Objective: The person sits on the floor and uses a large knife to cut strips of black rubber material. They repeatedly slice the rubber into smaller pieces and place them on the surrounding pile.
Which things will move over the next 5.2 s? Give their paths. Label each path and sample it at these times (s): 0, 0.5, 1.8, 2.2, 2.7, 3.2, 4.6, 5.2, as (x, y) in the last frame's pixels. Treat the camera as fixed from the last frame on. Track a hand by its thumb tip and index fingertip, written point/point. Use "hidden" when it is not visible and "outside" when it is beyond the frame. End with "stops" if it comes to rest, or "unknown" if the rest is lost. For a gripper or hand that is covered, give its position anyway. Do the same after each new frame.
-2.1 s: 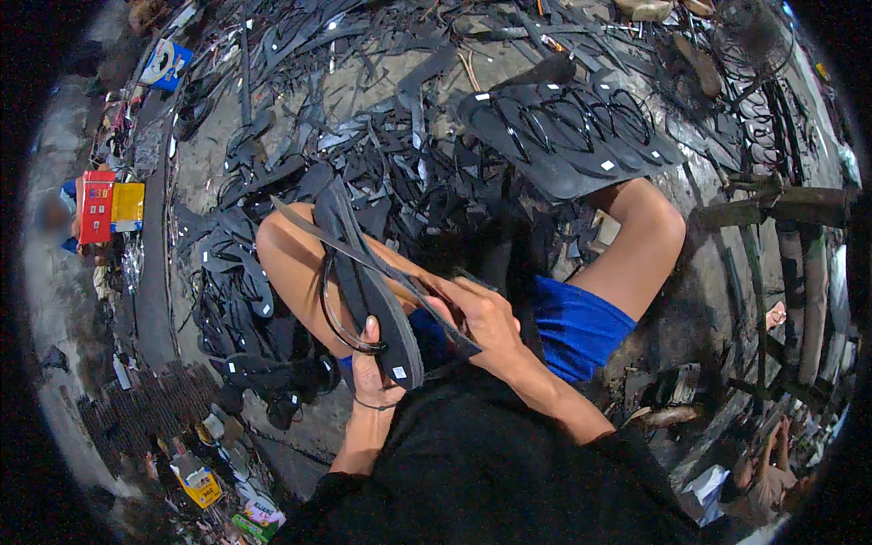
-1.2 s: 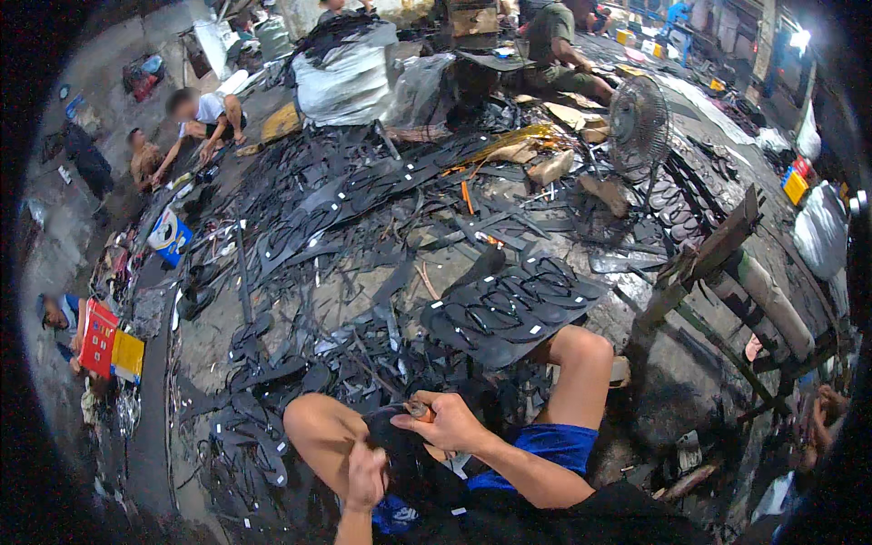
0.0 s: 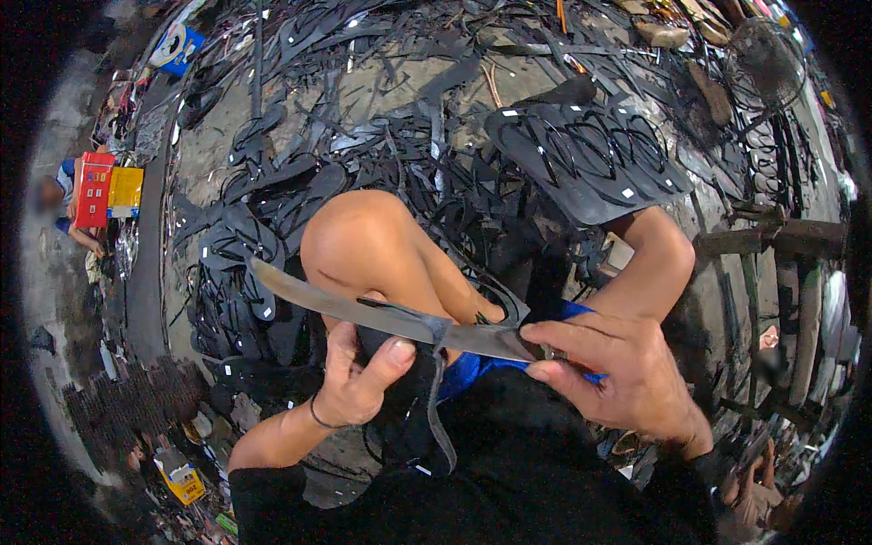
large curved knife with orange handle: (416, 327) (395, 321) (458, 338) (503, 285) (637, 257) (661, 279) (486, 194) (498, 191)
black flip-flop: (406, 381) (445, 361) (403, 290) (413, 310) hidden hidden hidden hidden
black rubber sheet of joined flip-flops: (597, 158) (597, 158) (597, 158) (597, 158) (597, 143) (565, 145) (559, 158) (563, 164)
black flip-flop: (535, 163) (535, 163) (535, 163) (535, 163) (533, 118) (470, 169) (469, 189) (477, 198)
black flip-flop: (574, 157) (574, 157) (574, 157) (574, 157) (568, 130) (521, 149) (527, 164) (537, 165)
left hand: (401, 345)/(394, 296) (470, 362)/(471, 309) (409, 309)/(436, 315) (416, 346)/(416, 296) (534, 117)/(546, 134) (474, 173)/(488, 183) (486, 190)/(501, 202) (487, 199)/(506, 208)
right hand: (536, 374)/(535, 333) (518, 349)/(475, 300) (511, 387)/(518, 365) (536, 328)/(531, 309) (618, 288)/(611, 289) (649, 313)/(659, 309) (505, 267)/(521, 259) (508, 212)/(509, 195)

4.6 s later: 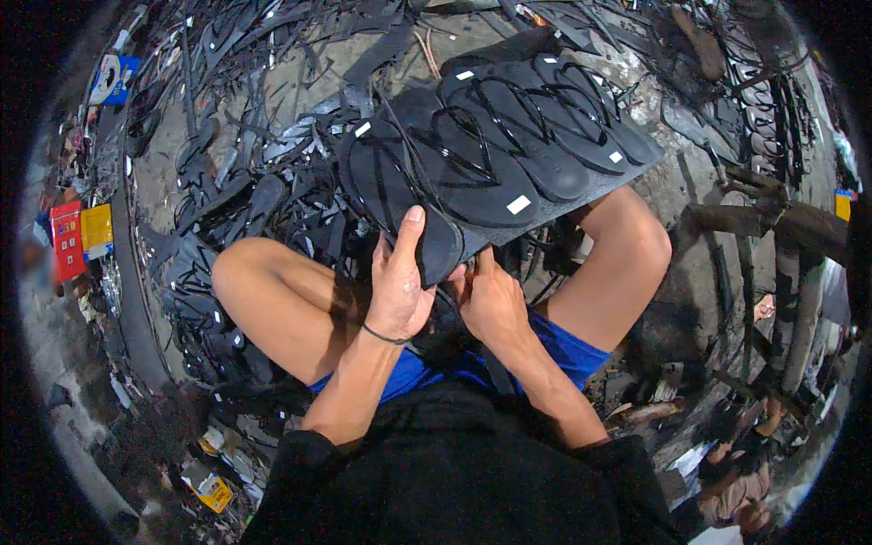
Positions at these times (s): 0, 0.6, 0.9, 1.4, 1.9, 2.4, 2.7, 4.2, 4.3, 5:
large curved knife with orange handle: (429, 191) (443, 184) (425, 229) (389, 327) (352, 350) (360, 185) (304, 260) (308, 369) (291, 347) (470, 321)
black rubber sheet of joined flip-flops: (511, 143) (515, 152) (529, 139) stops
black flip-flop: (398, 202) (406, 209) (377, 256) (306, 307) (307, 330) (362, 337) (347, 374) (322, 419) (332, 424) (336, 290)
left hand: (412, 207)/(435, 214) (415, 217)/(442, 223) (400, 317)/(422, 286) (316, 341)/(349, 336) (316, 361)/(350, 362) (382, 387)/(386, 373) (293, 312)/(293, 284) (283, 363)/(275, 327) (307, 374)/(298, 330) (366, 281)/(379, 264)
right hand: (457, 274)/(476, 261) (456, 208)/(458, 186) (398, 175)/(409, 169) (471, 391)/(462, 360) (420, 389)/(410, 357) (379, 222)/(388, 192) (375, 346)/(372, 302) (396, 404)/(391, 368) (361, 380)/(359, 343) (504, 391)/(517, 366)

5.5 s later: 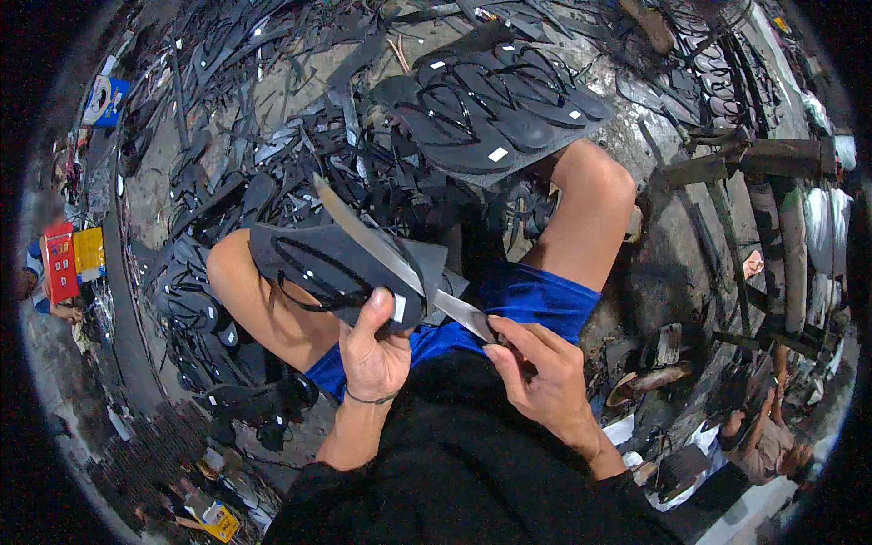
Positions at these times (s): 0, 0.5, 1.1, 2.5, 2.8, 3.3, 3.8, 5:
large curved knife with orange handle: (429, 290) (378, 198) (394, 342) (444, 288) (432, 292) (384, 340) (404, 254) (368, 348)
black flip-flop: (343, 272) (397, 336) (331, 384) (312, 252) (320, 271) (317, 300) (316, 301) (308, 300)
left hand: (370, 292)/(375, 268) (415, 432)/(419, 380) (264, 317)/(292, 299) (333, 244)/(345, 220) (345, 288)/(348, 259) (321, 317)/(343, 309) (318, 325)/(359, 331) (317, 334)/(348, 333)
right hand: (489, 350)/(497, 322) (393, 287)/(402, 275) (467, 382)/(465, 353) (495, 355)/(502, 328) (494, 347)/(504, 321) (466, 389)/(467, 360) (421, 347)/(426, 327) (435, 380)/(430, 352)

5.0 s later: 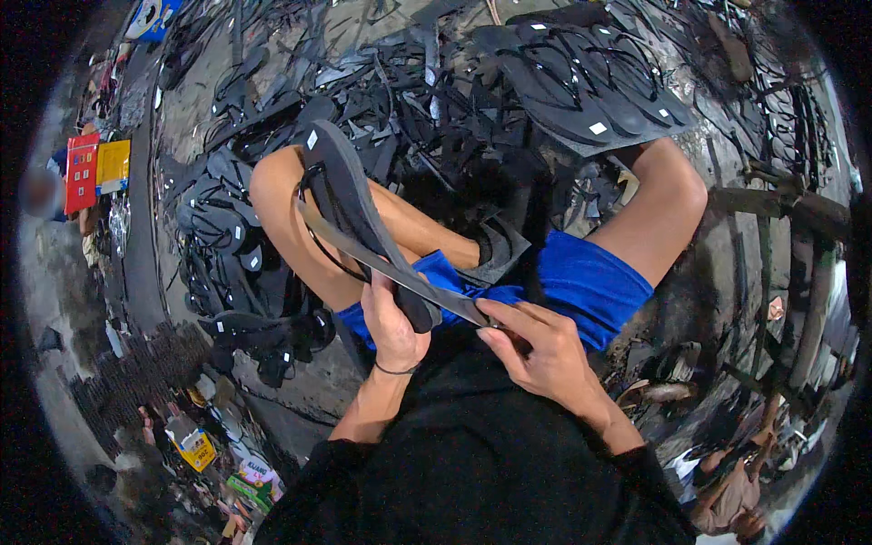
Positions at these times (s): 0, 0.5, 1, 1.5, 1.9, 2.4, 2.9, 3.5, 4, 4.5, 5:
large curved knife with orange handle: (420, 287) (411, 279) (619, 142) (630, 156) (629, 173) (575, 162) (518, 166) (631, 180) (541, 131) (526, 102) (504, 103)
black rubber sheet of joined flip-flops: (586, 84) (586, 84) (586, 84) (586, 84) (586, 84) (586, 84) (586, 84) (586, 84) (584, 64) (597, 74) (605, 74)
black flip-flop: (361, 225) (354, 202) (379, 192) (417, 191) (439, 209) (366, 173) (372, 162) hidden hidden hidden hidden
black flip-flop: (549, 90) (549, 90) (549, 90) (549, 90) (549, 90) (549, 90) (549, 90) (549, 90) (498, 35) (505, 62) (500, 77)
left hand: (363, 264)/(397, 268) (396, 261)/(423, 277) (375, 213)/(409, 173) (396, 209)/(455, 186) (431, 214)/(463, 207) (364, 175)/(405, 157) (384, 185)/(400, 152) (526, 105)/(537, 113) (493, 53)/(496, 60) (489, 90)/(498, 92) (480, 105)/(490, 103)
right hand: (485, 335)/(486, 304) (441, 313)/(457, 286) (564, 178)/(536, 201) (556, 166)/(549, 215) (529, 184)/(535, 223) (501, 229)/(516, 245) (451, 282)/(488, 266) (592, 232)/(608, 206) (533, 217)/(550, 198) (526, 163)/(543, 164) (508, 152)/(504, 138)

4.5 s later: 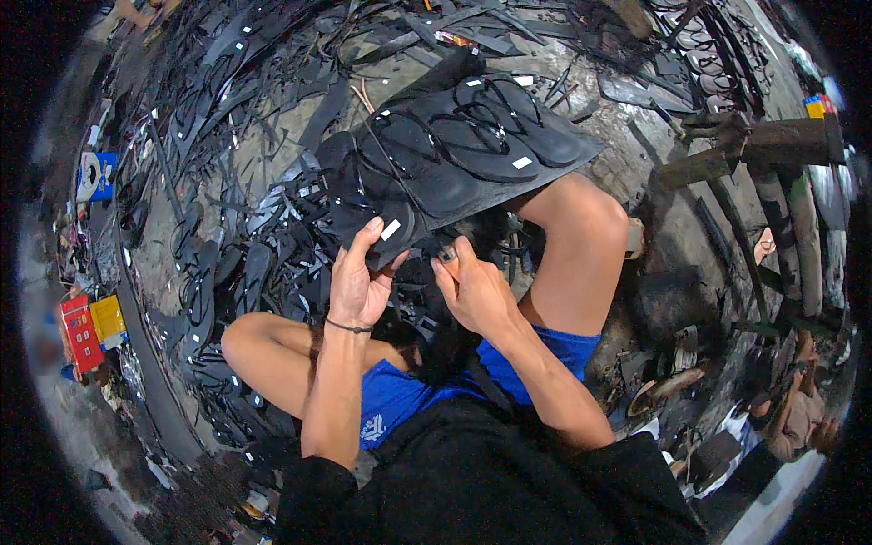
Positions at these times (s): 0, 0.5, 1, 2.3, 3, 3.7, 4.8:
large curved knife with orange handle: (417, 207) (411, 198) hidden (374, 423) (391, 419) (307, 409) (416, 353)
black flip-flop: (368, 198) (374, 206) (369, 214) (334, 450) (305, 451) (331, 466) (283, 349)
left hand: (371, 224)/(381, 219) (374, 234)/(382, 227) (372, 239)/(383, 229) (265, 403)/(280, 375) (257, 403)/(256, 379) (325, 423)/(311, 388) (306, 342)/(305, 314)
right hand: (436, 268)/(455, 258) (430, 245)/(424, 230) (369, 207)/(367, 185) (449, 443)/(438, 425) (465, 441)/(457, 420) (389, 418)/(376, 392) (480, 397)/(479, 374)

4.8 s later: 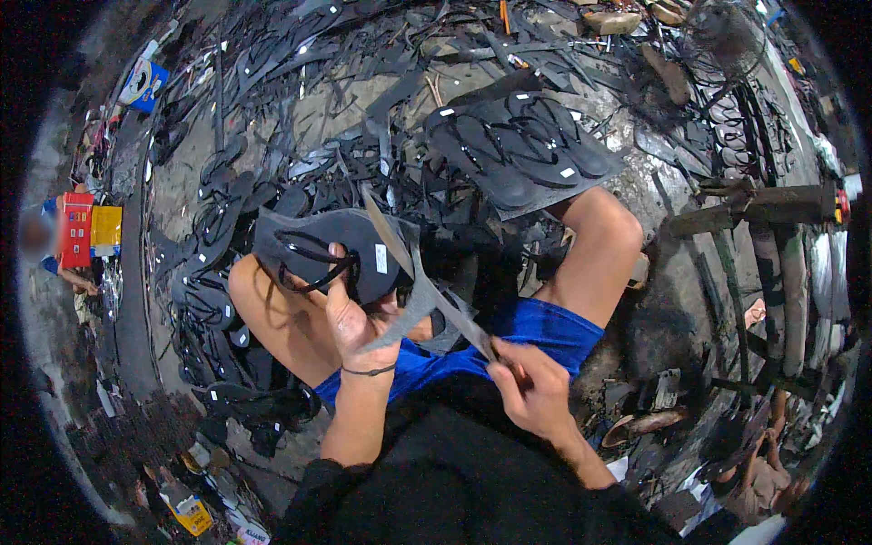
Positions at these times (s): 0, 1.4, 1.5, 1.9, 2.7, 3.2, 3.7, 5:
large curved knife with orange handle: (444, 305) (357, 320) (339, 305) (351, 313) (377, 329) (368, 340) (334, 314) (344, 348)
black flip-flop: (330, 255) (326, 325) (325, 325) (352, 345) (322, 381) (347, 392) (371, 390) (375, 381)
left hand: (342, 267)/(351, 241) (323, 352)/(350, 347) (322, 353)/(349, 346) (369, 383)/(375, 366) (250, 295)/(285, 288) (304, 330)/(312, 306) (391, 345)/(391, 308) (404, 395)/(384, 350)
right hand: (493, 360)/(498, 337) (414, 362)/(409, 334) (397, 337)/(391, 310) (362, 198)/(369, 195) (454, 365)/(447, 341) (448, 375)/(447, 345) (414, 323)/(401, 285) (450, 381)/(419, 334)

